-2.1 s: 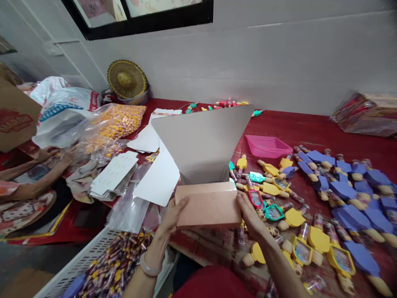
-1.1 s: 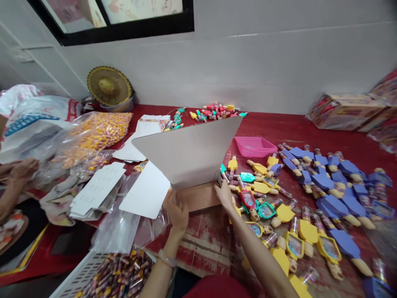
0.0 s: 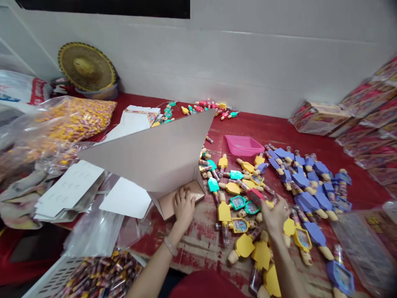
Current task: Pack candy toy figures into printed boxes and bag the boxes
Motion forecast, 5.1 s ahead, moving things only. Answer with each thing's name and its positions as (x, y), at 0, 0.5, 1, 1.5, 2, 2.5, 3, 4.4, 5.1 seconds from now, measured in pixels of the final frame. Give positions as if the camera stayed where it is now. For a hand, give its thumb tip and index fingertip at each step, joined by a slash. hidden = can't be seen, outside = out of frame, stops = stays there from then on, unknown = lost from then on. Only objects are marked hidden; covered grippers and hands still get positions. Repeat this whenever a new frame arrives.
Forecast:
printed cardboard display box: (174, 175) (175, 175) (191, 166) (185, 169) (220, 184) (210, 170) (207, 166) stops
green candy toy figure: (213, 185) (213, 183) (180, 191) (165, 186) (214, 182) (204, 180) (193, 177) hidden (191, 185)
red candy toy figure: (256, 197) (256, 197) (256, 197) (256, 197) (256, 197) (256, 197) (256, 197) (201, 205) (206, 216)
left hand: (193, 197)/(189, 188) (193, 197)/(190, 188) (198, 195)/(198, 194) (186, 201)/(187, 202) (191, 183)/(178, 165) (199, 170)/(198, 169) (193, 168)/(193, 167) (193, 169)/(194, 166) (192, 169)/(192, 169)
right hand: (259, 196)/(266, 194) (211, 188)/(216, 185) (182, 195)/(176, 191) (177, 193)/(172, 190) (217, 181)/(215, 176) (244, 176)/(242, 174) unknown

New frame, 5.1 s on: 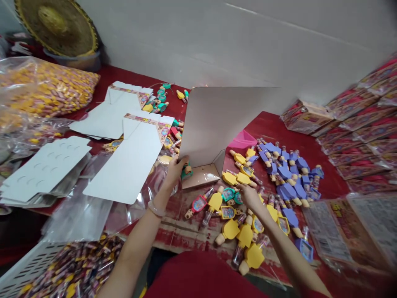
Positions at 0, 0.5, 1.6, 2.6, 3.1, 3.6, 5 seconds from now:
green candy toy figure: (185, 172) (187, 172) (184, 174) (185, 163) stops
green candy toy figure: (228, 195) (234, 202) (186, 182) (192, 176) stops
yellow candy toy figure: (215, 201) (215, 201) (215, 201) (207, 172) (199, 161) stops
yellow candy toy figure: (230, 178) (230, 178) (230, 178) (230, 178) (230, 178) (239, 175) (199, 168)
left hand: (189, 157)/(189, 156) (189, 157)/(189, 156) (190, 158)/(189, 157) (190, 163)/(180, 153) stops
right hand: (242, 190)/(236, 186) (247, 202)/(241, 200) (193, 183)/(187, 184) (214, 175)/(211, 171) (201, 162)/(202, 159) (235, 178)/(238, 176) (255, 188)/(251, 183)

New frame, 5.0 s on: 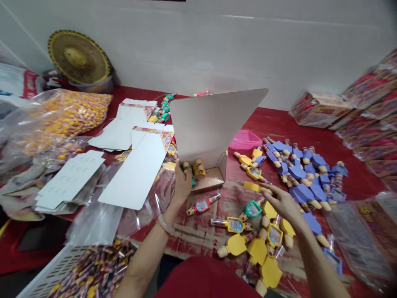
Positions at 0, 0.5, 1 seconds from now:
yellow candy toy figure: (252, 187) (205, 187) (201, 180)
right hand: (259, 190)/(255, 185) (210, 189)/(211, 190) (223, 175)/(222, 171)

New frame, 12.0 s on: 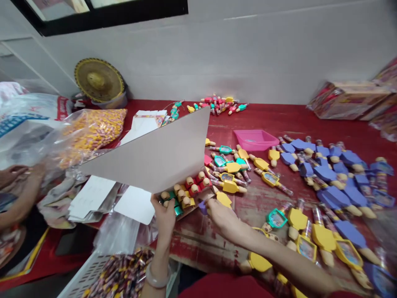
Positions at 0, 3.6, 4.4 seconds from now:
printed cardboard display box: (177, 175) (196, 205) (190, 185)
right hand: (214, 214)/(207, 211) (225, 212)/(218, 206) (214, 194)/(212, 188)

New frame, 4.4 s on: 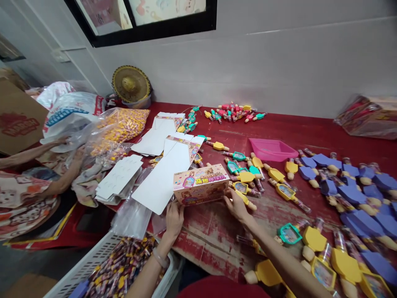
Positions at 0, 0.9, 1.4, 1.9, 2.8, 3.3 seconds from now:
printed cardboard display box: (201, 185) (201, 182) (199, 183) (199, 185) (200, 187) (199, 208)
left hand: (182, 206)/(182, 204) (182, 202)/(183, 201) (182, 203)/(184, 200) (183, 202)/(185, 198) (196, 171)/(194, 164) (171, 176)/(172, 173)
right hand: (224, 197)/(223, 191) (223, 193)/(220, 193) (223, 194)/(220, 193) (230, 180)/(225, 179) (199, 181)/(198, 164) (222, 203)/(204, 186)

